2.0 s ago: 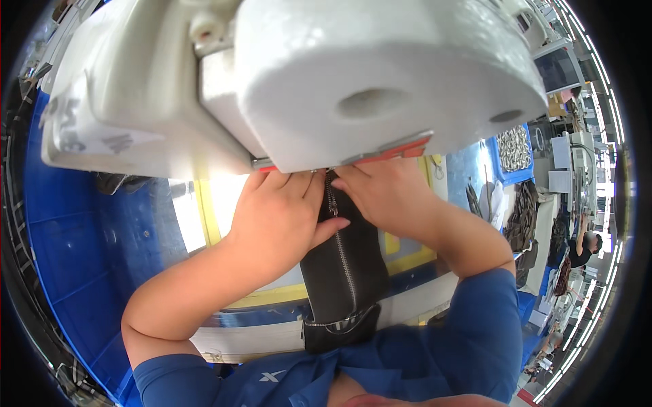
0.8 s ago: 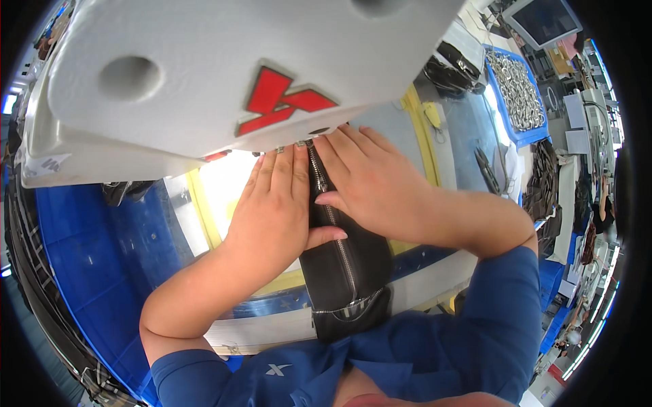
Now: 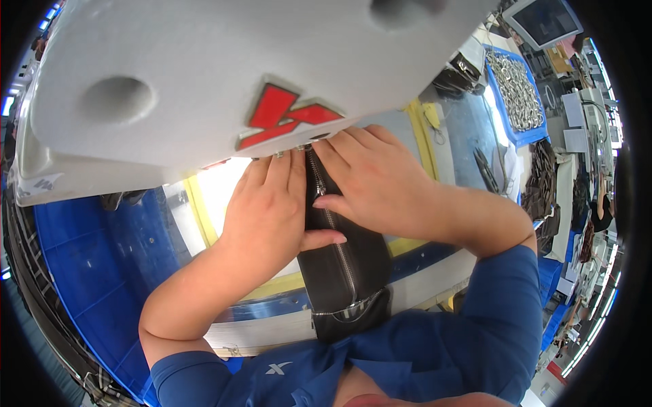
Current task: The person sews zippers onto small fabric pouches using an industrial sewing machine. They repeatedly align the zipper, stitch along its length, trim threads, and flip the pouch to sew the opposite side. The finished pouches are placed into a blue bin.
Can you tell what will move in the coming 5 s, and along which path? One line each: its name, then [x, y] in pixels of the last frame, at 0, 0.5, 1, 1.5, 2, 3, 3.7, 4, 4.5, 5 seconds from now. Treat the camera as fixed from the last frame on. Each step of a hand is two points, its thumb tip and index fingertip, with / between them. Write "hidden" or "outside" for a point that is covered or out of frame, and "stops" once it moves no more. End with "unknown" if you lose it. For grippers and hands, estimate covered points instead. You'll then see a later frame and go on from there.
long dark zippered fabric panel: [334, 224] [334, 227] [332, 222] [336, 224] [344, 299] stops
small pocket piece with pale lining: [470, 53] [470, 53] [470, 53] [474, 43] [325, 303] [331, 243] [330, 241] stops
left hand: [329, 239]/[296, 147] [332, 241]/[298, 158] [326, 238]/[290, 142] [324, 236]/[293, 148] [320, 253]/[318, 174] [299, 211]/[295, 193] [298, 204]/[300, 192] [301, 203]/[301, 193] stops
right hand: [326, 204]/[322, 140] [333, 206]/[329, 180] [388, 120]/[383, 110] [511, 65]/[511, 58] [370, 256]/[367, 251] [339, 198]/[336, 196] [339, 192]/[335, 188] [339, 193]/[334, 187] [325, 194]/[324, 185] [326, 193]/[324, 187]

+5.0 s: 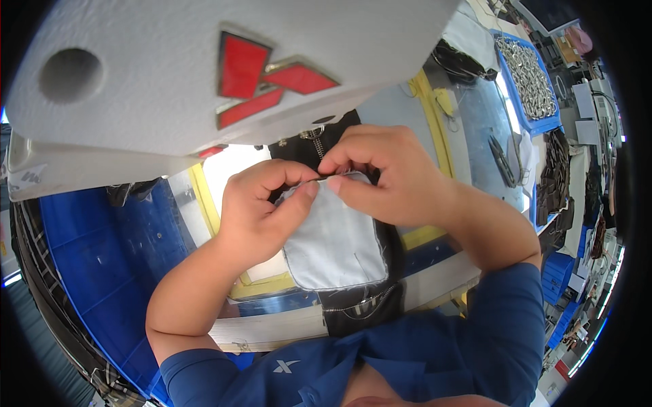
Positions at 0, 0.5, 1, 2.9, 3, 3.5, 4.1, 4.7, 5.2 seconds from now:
long dark zippered fabric panel: [354, 297] [354, 297] [354, 297] [352, 238] [352, 236] [355, 231] [355, 237] [356, 241] [361, 233]
small pocket piece with pale lining: [334, 234] [337, 217] [330, 183] [332, 168] [332, 168] [335, 165] [327, 174] [349, 162] [336, 160]
left hand: [311, 189]/[309, 180] [299, 169]/[291, 165] [272, 135]/[273, 123] [268, 145]/[267, 128] [270, 144]/[270, 125] [278, 140]/[274, 121] [258, 200]/[253, 169] [306, 215]/[359, 177] [316, 214]/[360, 173]
right hand: [336, 182]/[334, 176] [333, 156]/[338, 149] [325, 118]/[338, 114] [328, 103]/[345, 104] [328, 102]/[346, 104] [334, 100]/[351, 101] [335, 106]/[347, 105] [333, 105]/[348, 101] [346, 109]/[343, 101]

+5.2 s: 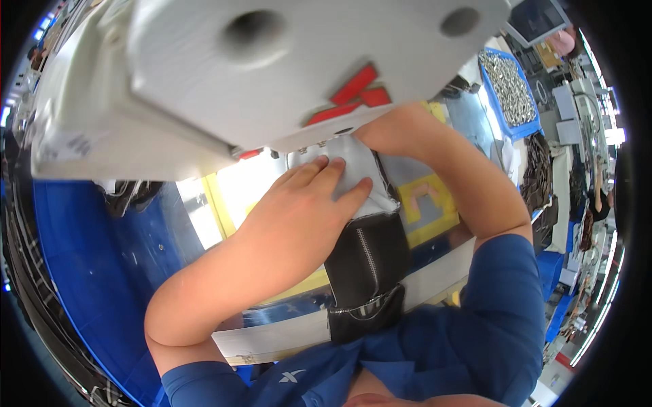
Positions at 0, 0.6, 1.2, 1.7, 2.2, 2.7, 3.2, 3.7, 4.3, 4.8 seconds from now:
long dark zippered fabric panel: [362, 239] [352, 244] [351, 243] [351, 243] [353, 246] [363, 241] [358, 244] [406, 244] [490, 275] [526, 265]
small pocket piece with pale lining: [346, 168] [342, 173] [337, 176] [337, 177] [339, 177] [342, 171] [328, 169] [435, 119] [537, 221] [547, 213]
left hand: [323, 221]/[363, 181] [308, 219]/[344, 187] [306, 224]/[344, 190] [308, 222]/[346, 189] [317, 233]/[345, 196] [334, 243]/[359, 205] [343, 340]/[361, 327] [353, 342]/[369, 335] [402, 329]/[416, 328] [438, 328]/[460, 313]
right hand: [347, 123]/[343, 116] [349, 132]/[338, 123] [351, 135]/[340, 133] [349, 135]/[336, 133] [338, 129]/[324, 112] [348, 114]/[353, 112] [389, 227]/[371, 189] [498, 165]/[508, 148] [560, 235]/[561, 232] [568, 250]/[567, 251]

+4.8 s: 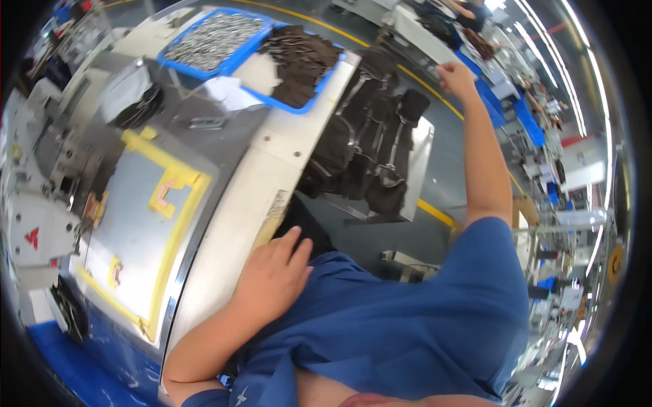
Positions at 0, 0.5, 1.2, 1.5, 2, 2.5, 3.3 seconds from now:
dark zippered panel with plaid ends: hidden hidden hidden hidden [150, 322] [120, 282] [111, 289]
left hand: [307, 271]/[309, 242] [132, 361]/[113, 357] unknown
right hand: [435, 67]/[438, 69] [229, 146]/[230, 143] [191, 183]/[193, 181] [182, 208]/[179, 201] [139, 292]/[121, 281] [158, 275]/[137, 270] [90, 259]/[86, 240]

